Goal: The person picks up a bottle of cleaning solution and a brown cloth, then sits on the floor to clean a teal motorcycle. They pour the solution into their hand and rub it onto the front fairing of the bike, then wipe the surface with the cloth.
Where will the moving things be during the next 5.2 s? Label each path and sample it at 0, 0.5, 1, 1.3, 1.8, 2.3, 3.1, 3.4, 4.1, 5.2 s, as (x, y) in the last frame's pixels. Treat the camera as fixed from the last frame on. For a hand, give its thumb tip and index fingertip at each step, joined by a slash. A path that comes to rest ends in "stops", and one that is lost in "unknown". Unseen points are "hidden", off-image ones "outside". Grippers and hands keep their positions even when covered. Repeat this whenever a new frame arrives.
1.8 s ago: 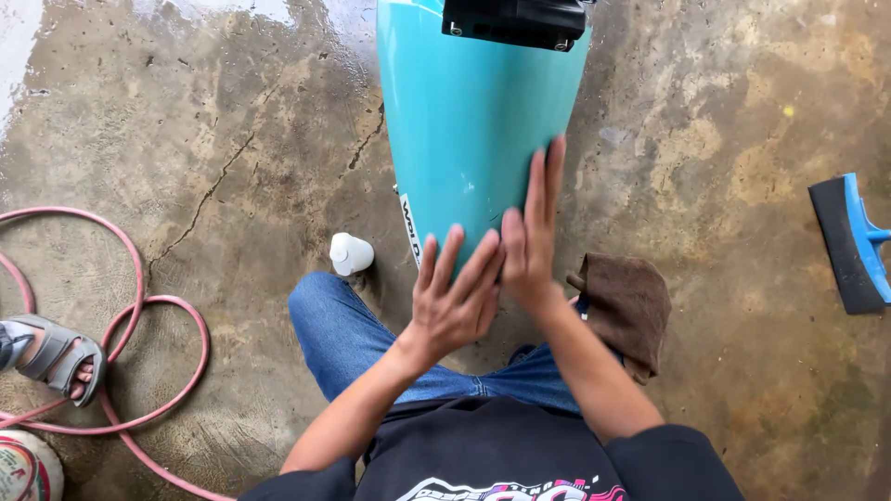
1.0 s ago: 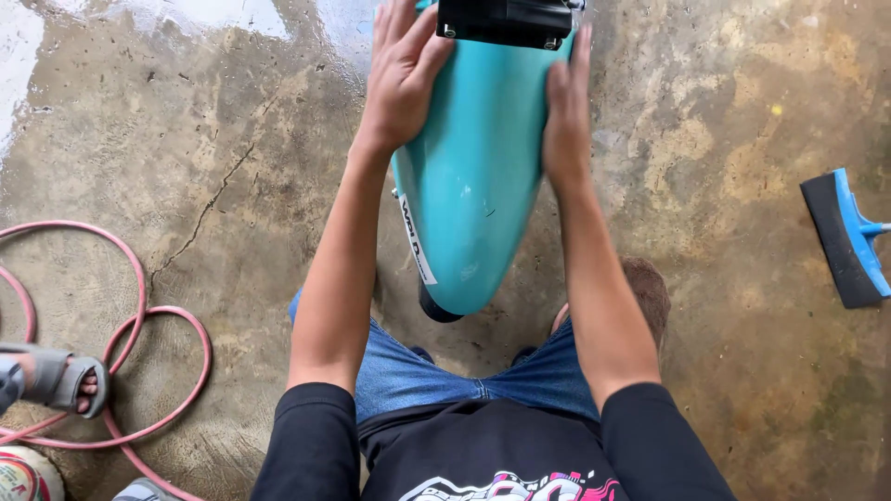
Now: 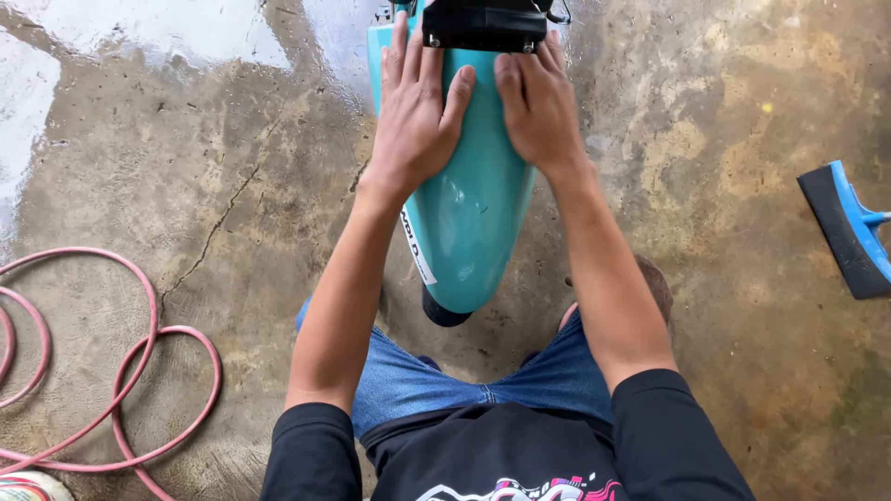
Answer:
left hand: (468, 72)/(439, 14) (475, 251)/(480, 200) (439, 48)/outside (423, 152)/(390, 111) (513, 130)/(510, 71) (514, 243)/(528, 206) (367, 54)/(363, 45) (486, 177)/(479, 114) (453, 109)/(424, 56) (480, 114)/(465, 70)
right hand: (505, 60)/(491, 36) (484, 246)/(487, 198) (540, 58)/(561, 17) (488, 212)/(527, 150) (536, 131)/(547, 77) (527, 109)/(544, 55) (552, 71)/(568, 41) (501, 140)/(500, 91) (528, 127)/(546, 79) (528, 161)/(545, 114)

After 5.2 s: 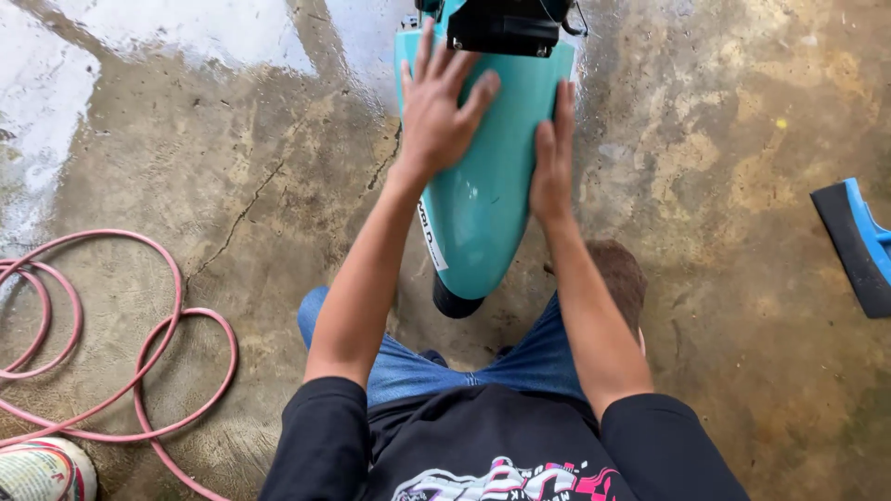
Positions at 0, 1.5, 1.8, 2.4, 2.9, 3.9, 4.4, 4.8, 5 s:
left hand: (498, 81)/(484, 43) (479, 63)/(441, 10) (480, 66)/(441, 14) (483, 74)/(480, 17) (466, 43)/outside outside (523, 131)/(540, 84) (462, 56)/outside (497, 150)/(509, 86)
right hand: (542, 126)/(559, 84) (534, 48)/outside (531, 54)/outside (506, 70)/(491, 23) (526, 39)/outside outside (445, 272)/(426, 249) (508, 85)/(509, 18) (502, 22)/outside

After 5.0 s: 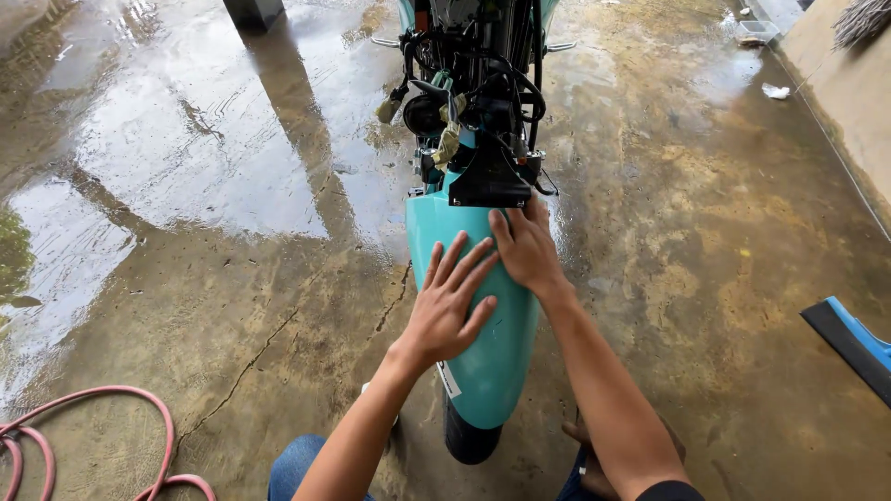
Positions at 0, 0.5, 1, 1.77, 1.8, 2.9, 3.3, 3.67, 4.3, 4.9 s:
left hand: (498, 299)/(501, 254) (461, 217)/(448, 190) (518, 366)/(520, 325) (429, 276)/(409, 253) (429, 283)/(409, 260) (444, 239)/(451, 205) (446, 248)/(450, 212) (445, 249)/(448, 214) (517, 354)/(519, 306) (592, 288)/(568, 273)
right hand: (491, 214)/(501, 185) (509, 253)/(524, 218) (522, 222)/(524, 192) (480, 277)/(476, 243) (487, 263)/(485, 228) (476, 307)/(450, 292) (483, 366)/(455, 359) (488, 381)/(458, 356) (521, 313)/(528, 272) (560, 297)/(576, 255)

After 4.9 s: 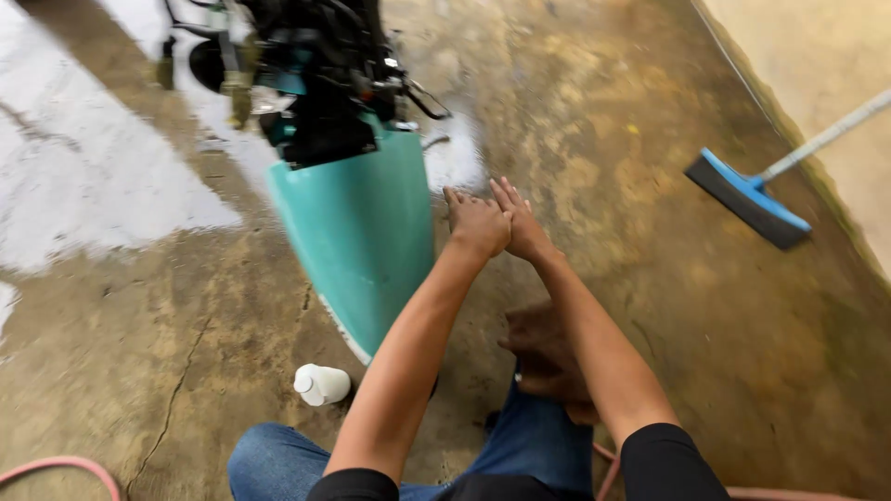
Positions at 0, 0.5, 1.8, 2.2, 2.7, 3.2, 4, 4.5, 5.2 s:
brown cloth: (548, 359) (601, 362) (527, 310) hidden hidden (10, 455) hidden hidden hidden
left hand: (511, 212)/(487, 202) (582, 319)/(570, 313) (510, 218)/(515, 198) (368, 227)/(360, 164) (194, 128)/(173, 114) (214, 159)/(207, 156) (110, 131)/(84, 97) (354, 122)/(352, 141) (215, 171)/(215, 153)
right hand: (485, 228)/(491, 181) (604, 322)/(603, 312) (522, 201)/(520, 192) (459, 150)/(464, 135) (480, 75)/(484, 69) (453, 166)/(460, 183) (564, 42)/(569, 15) (366, 149)/(360, 152) outside

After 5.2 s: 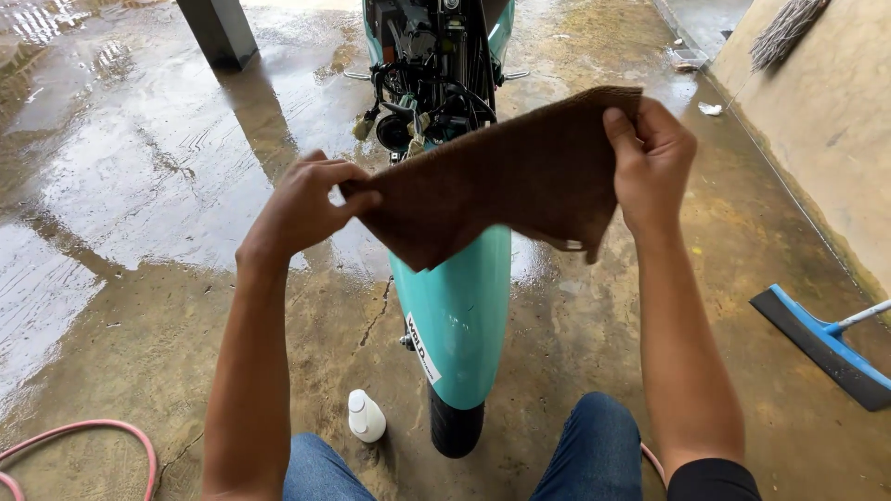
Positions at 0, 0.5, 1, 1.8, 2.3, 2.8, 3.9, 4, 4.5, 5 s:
brown cloth: (504, 178) (492, 250) (512, 252) (470, 293) (467, 295) (488, 260) (485, 271) (490, 255) (499, 240) (486, 325)
left hand: (369, 199)/(371, 187) (474, 163)/(513, 185) (457, 198)/(462, 188) (445, 357)/(446, 349) (433, 310)/(445, 291) (456, 272)/(472, 248) (445, 309)/(449, 269) (450, 294)/(452, 267) (450, 295)/(454, 266) (448, 303)/(451, 271)
right hand: (612, 111)/(610, 104) (492, 227)/(496, 178) (542, 183)/(556, 168) (552, 309)/(538, 326) (430, 335)/(448, 275) (467, 268)/(477, 224) (473, 271)/(482, 234) (484, 240)/(489, 212) (499, 219)/(497, 196) (468, 348)/(483, 303)

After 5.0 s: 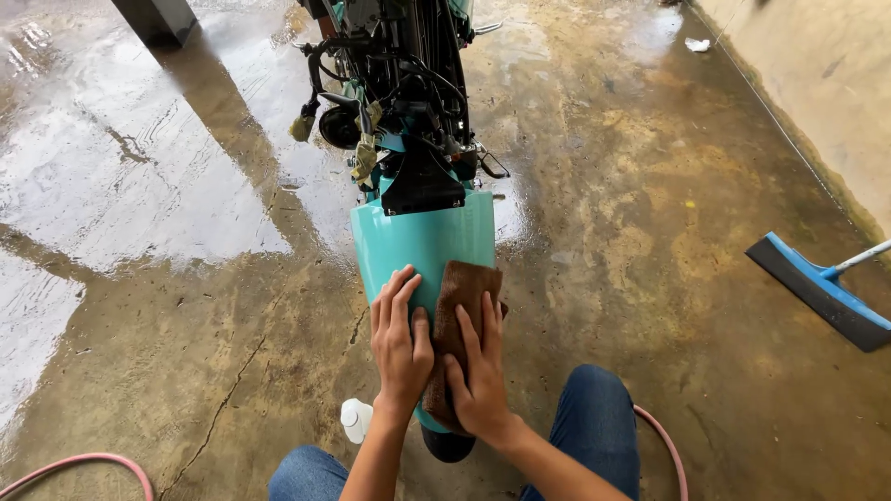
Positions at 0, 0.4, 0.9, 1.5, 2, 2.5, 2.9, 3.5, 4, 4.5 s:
brown cloth: (465, 331) (482, 223) (465, 293) (461, 337) (481, 232) (455, 281) (490, 285) (437, 265) (434, 275) (437, 279)
left hand: (419, 313)/(419, 278) (425, 307)/(427, 274) (416, 310)/(424, 277) (413, 308)/(419, 276) (409, 303)/(419, 274) (393, 309)/(417, 274) (392, 304)/(413, 271) (391, 283)/(377, 242) (448, 262)/(423, 216) (455, 260)/(444, 217)
right hand: (448, 357)/(459, 308) (473, 188)/(471, 167) (453, 303)/(459, 259) (437, 370)/(447, 321) (470, 199)/(470, 172) (433, 292)/(433, 251) (487, 260)/(489, 226) (393, 284)/(382, 243) (436, 273)/(423, 235) (443, 279)/(440, 233)

